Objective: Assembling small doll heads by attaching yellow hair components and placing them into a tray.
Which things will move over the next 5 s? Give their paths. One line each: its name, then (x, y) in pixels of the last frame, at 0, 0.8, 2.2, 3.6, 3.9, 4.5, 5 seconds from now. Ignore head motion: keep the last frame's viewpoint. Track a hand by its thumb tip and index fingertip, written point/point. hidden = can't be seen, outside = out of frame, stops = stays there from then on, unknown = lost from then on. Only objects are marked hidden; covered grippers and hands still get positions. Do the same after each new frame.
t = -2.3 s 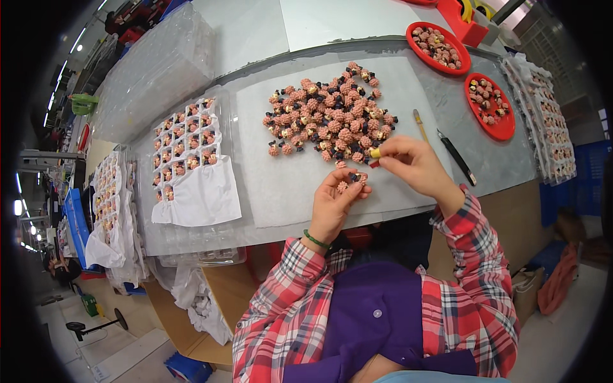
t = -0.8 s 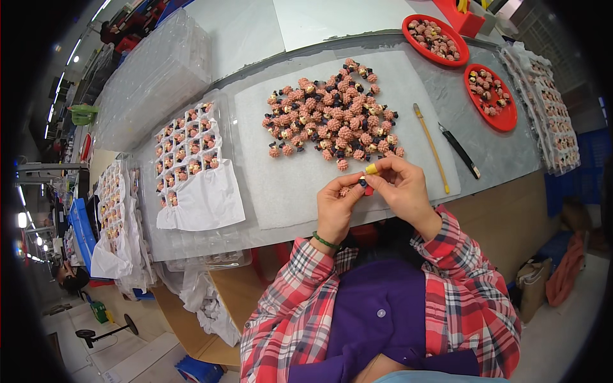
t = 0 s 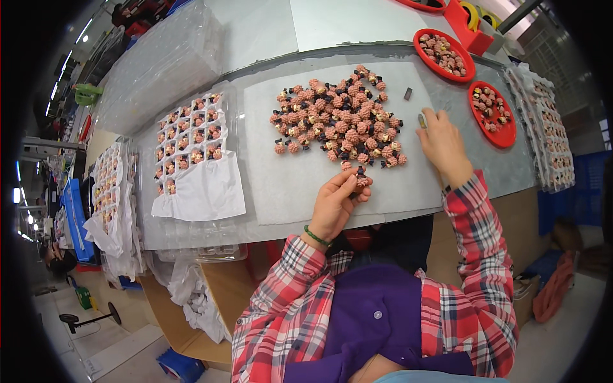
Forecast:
thin wooden brush: (422, 121) (444, 185) (430, 164) stops
pink-haired doll figurine: (362, 179) (362, 177) (361, 178) (189, 180) (187, 181) stops
left hand: (351, 178)/(361, 170) (353, 176)/(362, 169) (349, 174)/(361, 173) (200, 179)/(185, 167) (196, 179)/(177, 169) (274, 161)/(265, 141) (331, 190)/(336, 180)
right hand: (425, 130)/(424, 113) (416, 167)/(412, 153) (427, 155)/(420, 141) (350, 206)/(348, 199) (351, 206)/(350, 200) (350, 207)/(349, 200) (351, 200)/(349, 185)

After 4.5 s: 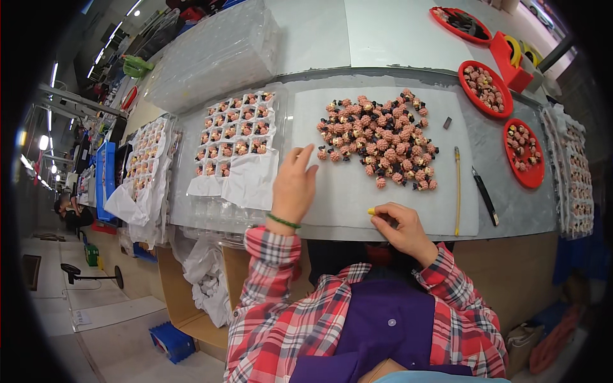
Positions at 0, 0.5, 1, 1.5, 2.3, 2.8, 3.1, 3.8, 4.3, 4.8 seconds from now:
pink-haired doll figurine: hidden (375, 200) (360, 201) (374, 196) (386, 210) (381, 207) (333, 208) (274, 183) (241, 169) (241, 169)
pink-haired doll figurine: (380, 182) (380, 182) (380, 182) (374, 190) (363, 203) hidden hidden hidden hidden hidden
left hand: (313, 166)/(307, 146) (361, 202)/(367, 193) (355, 201)/(360, 189) (366, 197)/(378, 197) (375, 211)/(373, 184) (379, 215)/(381, 191) (337, 211)/(332, 183) (250, 169)/(228, 156) (317, 196)/(309, 168) (377, 201)/(380, 188)
right hand: (376, 220)/(376, 214) (378, 214)/(378, 200) (379, 207)/(383, 188) (378, 207)/(387, 184) (391, 213)/(393, 196) (387, 211)/(389, 203) (387, 206)/(378, 205) (377, 212)/(373, 208) (398, 163)/(397, 146) (397, 164)/(394, 149)

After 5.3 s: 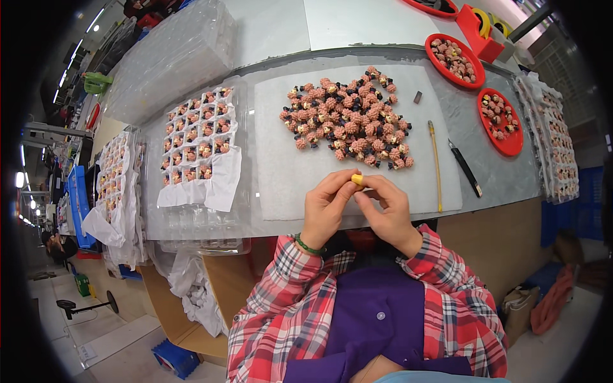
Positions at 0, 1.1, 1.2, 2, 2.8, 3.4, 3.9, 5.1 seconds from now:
black craft knife: (466, 169) (466, 169) (466, 169) (464, 159) (410, 176) (390, 197) (418, 185) (417, 185)
pink-haired doll figurine: hidden (352, 185) (352, 185) (360, 182) (355, 188) (353, 191) (369, 180) (370, 181)
left hand: (351, 185)/(352, 165) (345, 188)/(351, 176) (345, 188)/(350, 177) (358, 188)/(357, 171) (363, 191)/(360, 178) (348, 181)/(352, 181) (360, 180)/(363, 168) unknown
right hand: (358, 195)/(358, 175) (367, 188)/(368, 170) (368, 186)/(369, 168) (465, 161)/(470, 148) (397, 174)/(398, 163) (376, 197)/(377, 180) (392, 181)/(395, 170) (384, 189)/(387, 176)

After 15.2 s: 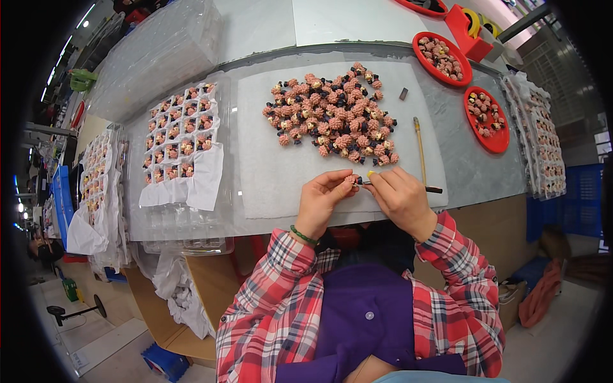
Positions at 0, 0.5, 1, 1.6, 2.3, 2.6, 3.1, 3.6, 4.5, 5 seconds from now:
black craft knife: (400, 186) (402, 186) (402, 186) (402, 186) (399, 186) (403, 194) (467, 164) (458, 155) (431, 138) (431, 138)
pink-haired doll figurine: (353, 179) (355, 181) (355, 180) (355, 180) (352, 179) (348, 180) (342, 180) (341, 181) (343, 181) (359, 186)
right hand: (370, 189)/(375, 179) (370, 189)/(375, 179) (371, 189)/(377, 180) (372, 187)/(376, 178) (369, 191)/(374, 182) (373, 203)/(374, 192) (435, 150)/(439, 138) (451, 153)/(451, 136) (394, 165)/(396, 144) (363, 195)/(368, 171)

